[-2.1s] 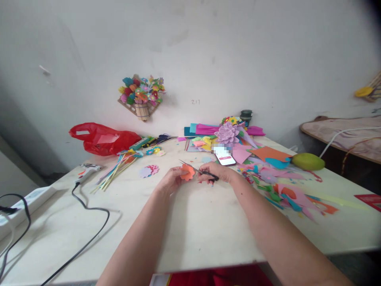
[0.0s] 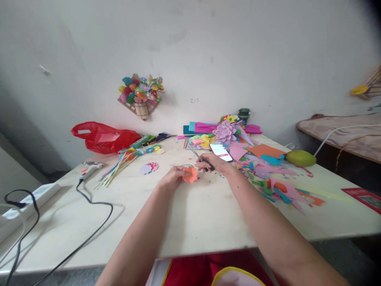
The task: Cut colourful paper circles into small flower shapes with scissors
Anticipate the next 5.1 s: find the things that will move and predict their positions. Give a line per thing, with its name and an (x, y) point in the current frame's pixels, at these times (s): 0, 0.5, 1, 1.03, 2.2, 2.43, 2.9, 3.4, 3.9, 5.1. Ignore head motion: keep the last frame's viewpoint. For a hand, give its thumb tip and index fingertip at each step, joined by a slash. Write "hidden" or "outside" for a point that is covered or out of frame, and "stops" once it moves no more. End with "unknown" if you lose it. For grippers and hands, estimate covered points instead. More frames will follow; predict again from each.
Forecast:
orange paper flower cutout: (190, 174) (191, 175) (188, 167) (188, 167) (182, 164) stops
black-handled scissors: (201, 160) (197, 163) (199, 158) (199, 158) (197, 168) stops
left hand: (191, 175)/(193, 173) (192, 177)/(193, 175) (189, 168)/(190, 167) (189, 168)/(189, 166) (182, 165)/(183, 161) stops
right hand: (196, 166)/(197, 164) (194, 169)/(191, 162) (196, 165)/(195, 159) (196, 165)/(195, 159) (193, 174)/(198, 176) (192, 175)/(197, 176) (191, 174)/(197, 175) (191, 175)/(196, 175) (192, 176)/(195, 176) (194, 176)/(195, 176)

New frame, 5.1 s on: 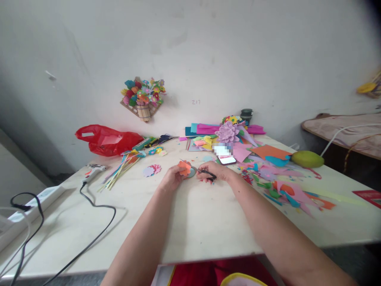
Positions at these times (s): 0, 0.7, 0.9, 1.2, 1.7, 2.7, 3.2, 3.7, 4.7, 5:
orange paper flower cutout: (185, 168) (189, 170) (189, 170) (189, 169) (189, 169) (189, 172) (195, 180) (191, 168) (184, 166) (184, 166)
black-handled scissors: (199, 170) (198, 170) (198, 170) (198, 170) (198, 169) (204, 165) (197, 165) (201, 162) (199, 169) (199, 169)
left hand: (185, 168)/(187, 163) (190, 171)/(190, 170) (190, 170)/(191, 170) (190, 169)/(191, 169) (189, 169)/(191, 168) (190, 172)/(192, 171) (194, 181)/(195, 179) (191, 171)/(192, 168) (185, 167)/(184, 165) (186, 167)/(186, 164)
right hand: (197, 178)/(199, 179) (195, 179)/(198, 177) (194, 178)/(198, 176) (193, 176)/(197, 176) (192, 177)/(197, 175) (196, 171)/(203, 172) (195, 173)/(192, 166) (197, 169)/(196, 163) (195, 176)/(201, 177) (196, 176)/(201, 177)

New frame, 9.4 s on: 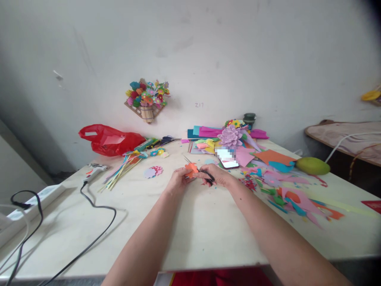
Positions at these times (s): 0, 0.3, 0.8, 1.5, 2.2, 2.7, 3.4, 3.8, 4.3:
orange paper flower cutout: (192, 170) (192, 170) (192, 170) (192, 170) (199, 182) (194, 172) (186, 168) stops
left hand: (191, 171)/(192, 169) (191, 171)/(192, 170) (192, 170)/(192, 170) (191, 171)/(193, 169) (199, 181)/(199, 181) (195, 174)/(193, 175) (188, 169)/(187, 166) stops
right hand: (194, 177)/(201, 179) (194, 176)/(201, 178) (194, 177)/(199, 178) (193, 179)/(200, 178) (199, 173)/(197, 165) (202, 172)/(199, 165) (196, 180)/(201, 180) stops

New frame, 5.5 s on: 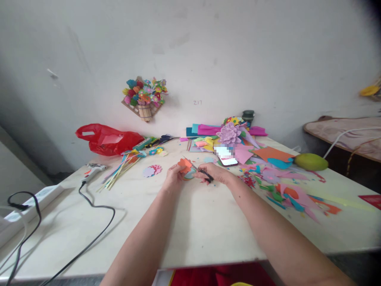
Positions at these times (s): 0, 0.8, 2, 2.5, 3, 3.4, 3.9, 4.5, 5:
left hand: (187, 166)/(186, 161) (185, 166)/(186, 162) (185, 168)/(187, 163) (185, 167)/(188, 163) (186, 169)/(189, 165) (189, 170)/(190, 167) (190, 170)/(189, 170) (191, 169)/(191, 169) (191, 169)/(192, 168)

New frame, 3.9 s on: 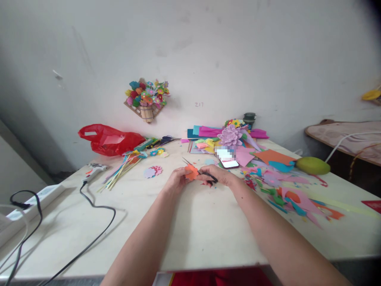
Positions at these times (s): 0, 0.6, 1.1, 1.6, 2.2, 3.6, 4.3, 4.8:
black-handled scissors: (201, 172) (201, 171) (201, 170) (201, 170) (205, 163) (202, 172) stops
right hand: (197, 180)/(203, 180) (197, 179)/(202, 179) (196, 178)/(201, 178) (195, 178)/(201, 178) (199, 171)/(199, 165) (198, 180)/(203, 180) stops

